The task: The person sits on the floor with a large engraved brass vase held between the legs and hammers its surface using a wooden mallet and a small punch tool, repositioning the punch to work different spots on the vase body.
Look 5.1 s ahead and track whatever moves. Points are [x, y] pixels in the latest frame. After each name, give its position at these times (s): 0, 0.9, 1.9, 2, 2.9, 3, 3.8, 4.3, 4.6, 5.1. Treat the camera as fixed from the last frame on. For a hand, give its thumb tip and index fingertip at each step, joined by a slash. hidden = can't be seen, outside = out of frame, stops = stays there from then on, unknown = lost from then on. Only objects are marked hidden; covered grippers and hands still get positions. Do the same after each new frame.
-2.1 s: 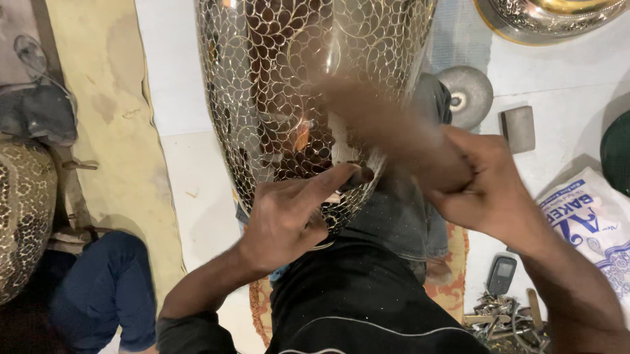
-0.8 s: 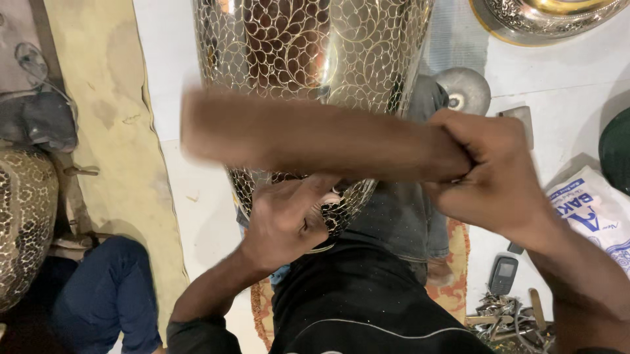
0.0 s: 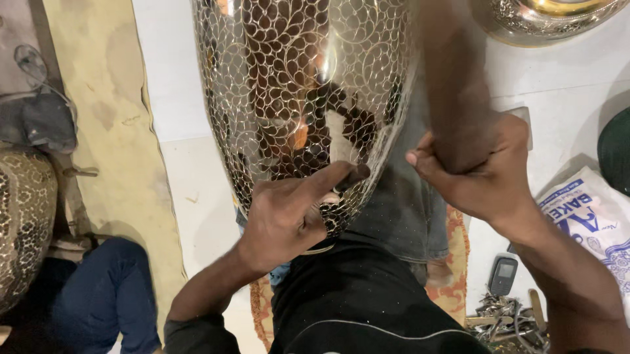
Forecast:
wooden mallet stick: [455, 79] [397, 123] [386, 146] [512, 127] [484, 154] [417, 160] [503, 128] [423, 153] [478, 137] [577, 98]
small metal punch: [351, 178] [358, 177] [359, 185] [363, 183] [367, 183] [363, 186] [378, 177] [380, 181] [390, 176] [337, 150]
left hand: [313, 210]/[339, 162] [323, 216]/[352, 156] [320, 211]/[362, 160] [320, 211]/[366, 157] [316, 204]/[368, 163] [316, 205]/[371, 165] [325, 193]/[384, 160] [331, 195]/[387, 162] [328, 193]/[392, 159] [326, 171]/[330, 118]
right hand: [423, 162]/[437, 163] [428, 171]/[435, 160] [436, 195]/[444, 193] [429, 193]/[441, 189] [432, 194]/[449, 188] [435, 202]/[445, 193] [447, 197]/[450, 187] [449, 192]/[462, 189] [446, 198]/[452, 190] [450, 212]/[466, 180]

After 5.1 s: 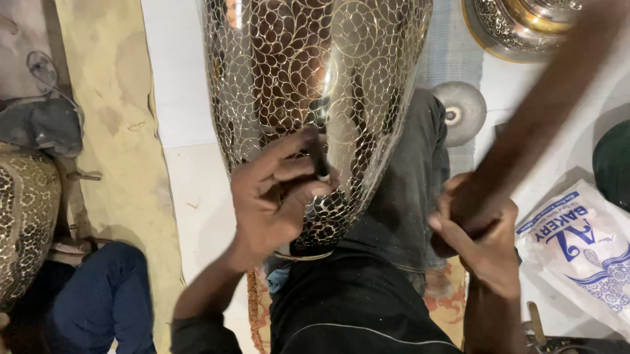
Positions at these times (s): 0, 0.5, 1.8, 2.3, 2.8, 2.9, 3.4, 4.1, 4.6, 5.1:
wooden mallet stick: [537, 118] [367, 129] [267, 155] [235, 122] [274, 155] [253, 152] [263, 158] [287, 150] [282, 138] [386, 115]
small metal punch: [322, 160] [306, 176] [300, 191] [300, 182] [300, 188] [301, 186] [301, 187] [302, 186] [304, 178] [311, 174]
left hand: [313, 179]/[314, 132] [293, 192]/[294, 157] [285, 193]/[288, 173] [283, 197]/[284, 165] [285, 198]/[286, 165] [286, 197]/[288, 172] [281, 200]/[288, 170] [286, 204]/[293, 179] [281, 206]/[289, 169] [298, 197]/[307, 162]
right hand: [428, 220]/[442, 190] [415, 212]/[423, 179] [402, 199]/[403, 163] [400, 195]/[400, 159] [405, 192]/[402, 158] [397, 191]/[395, 153] [392, 190]/[390, 154] [399, 184]/[402, 156] [395, 188]/[391, 159] [372, 190]/[388, 179]

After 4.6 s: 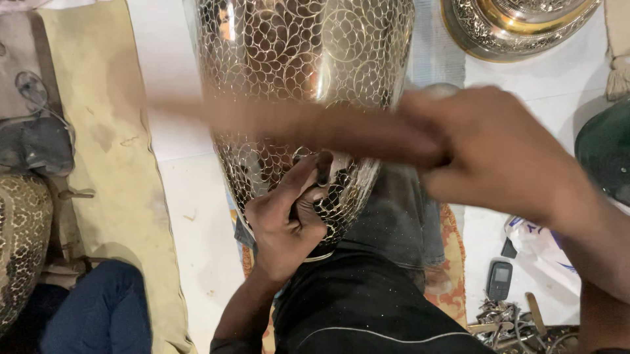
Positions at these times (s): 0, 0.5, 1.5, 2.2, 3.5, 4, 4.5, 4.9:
wooden mallet stick: [300, 126] [399, 102] [359, 167] [412, 79] [372, 121] [342, 146] [358, 125] [349, 110]
small metal punch: [323, 169] [330, 164] hidden [361, 175] [359, 172] [358, 178] [358, 174] [355, 172]
left hand: [300, 200]/[308, 160] [317, 189]/[327, 151] [327, 214]/[349, 186] [334, 208]/[353, 162] [329, 199]/[350, 156] [331, 199]/[354, 152] [327, 197]/[349, 156] [327, 187]/[347, 157]
right hand: [422, 170]/[417, 140] [389, 180]/[405, 168] [453, 185]/[469, 176] [456, 178]/[450, 159] [430, 171]/[445, 157] [440, 181]/[446, 163] [446, 175]/[452, 151] [429, 162]/[428, 135]

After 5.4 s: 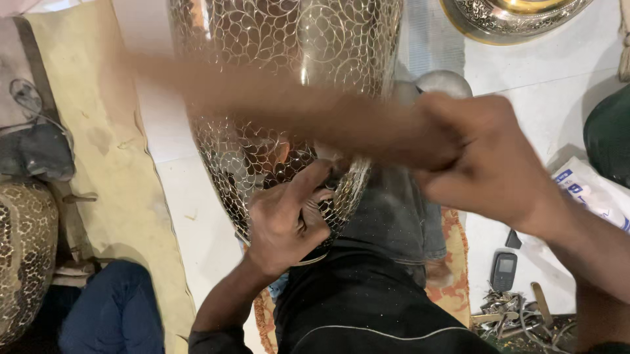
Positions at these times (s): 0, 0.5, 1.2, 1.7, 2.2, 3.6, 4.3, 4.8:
wooden mallet stick: [300, 110] [413, 61] [339, 66] [330, 134] [345, 145] [211, 105] [253, 125] [388, 114]
small metal punch: [335, 174] [336, 170] [337, 169] [334, 173] [333, 180] [290, 181] [285, 184] [237, 177]
left hand: [310, 201]/[321, 164] [311, 198]/[321, 157] [305, 203]/[321, 157] [310, 202]/[324, 151] [307, 202]/[326, 152] [270, 204]/[273, 168] [272, 206]/[272, 162] [255, 189]/[240, 161]
right hand: [420, 169]/[426, 149] [419, 164]/[419, 137] [435, 174]/[426, 153] [430, 172]/[426, 150] [448, 184]/[455, 163] [364, 188]/[367, 156] [398, 198]/[400, 167] [356, 194]/[366, 163]

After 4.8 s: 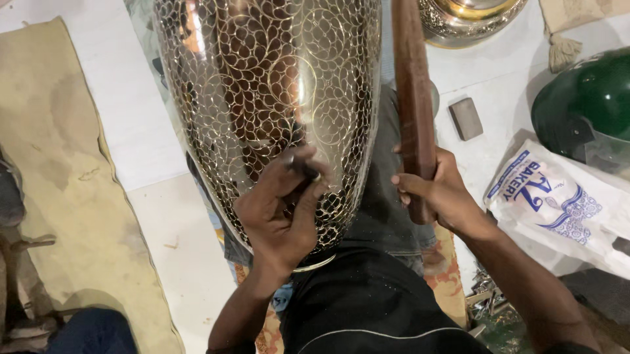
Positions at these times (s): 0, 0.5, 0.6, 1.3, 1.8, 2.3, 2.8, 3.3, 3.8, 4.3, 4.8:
wooden mallet stick: [415, 103] [321, 128] [307, 132] [243, 148] [284, 165] [281, 147] [234, 133] [275, 149] [262, 140] [280, 152] [242, 120]
small metal punch: [304, 168] [308, 176] [305, 175] hidden hidden [290, 180] [290, 182] [290, 182] [296, 177] [295, 173] [293, 170]
left hand: [320, 179]/[309, 151] [307, 186]/[312, 170] [306, 184]/[306, 167] [294, 187]/[298, 170] [290, 189]/[292, 179] [288, 188]/[289, 174] [283, 187]/[281, 163] [284, 187]/[286, 171] [292, 188]/[287, 163] [290, 186]/[293, 169] [286, 184]/[282, 152]
right hand: [394, 180]/[396, 151] [435, 197]/[416, 136] [432, 195]/[411, 131] [413, 206]/[400, 159] [432, 204]/[415, 171] [430, 198]/[411, 164] [419, 202]/[406, 157] [425, 200]/[410, 163] [399, 193]/[378, 145] [420, 203]/[408, 154] [404, 186]/[396, 145]

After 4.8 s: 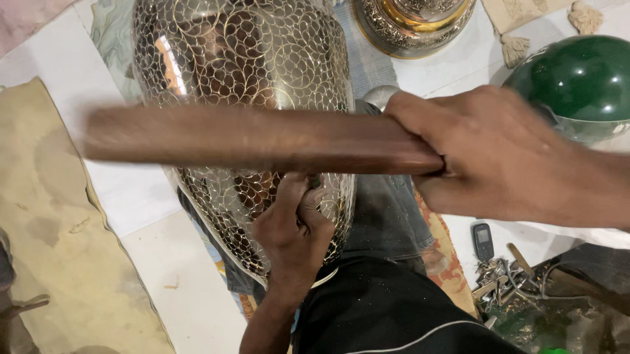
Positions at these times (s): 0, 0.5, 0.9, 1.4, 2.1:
wooden mallet stick: [266, 140] [253, 133] [424, 70] [386, 168] [384, 136]
small metal punch: [313, 180] [314, 182] [146, 247] [157, 298] [190, 300]
left hand: [307, 195]/[302, 165] [308, 195]/[305, 166] [173, 238]/[134, 228] [146, 278]/[130, 293] [208, 296]/[184, 281]
right hand: [424, 177]/[412, 141] [432, 173]/[416, 138] [379, 144]/[390, 152] [349, 203]/[355, 202] [361, 217]/[368, 203]

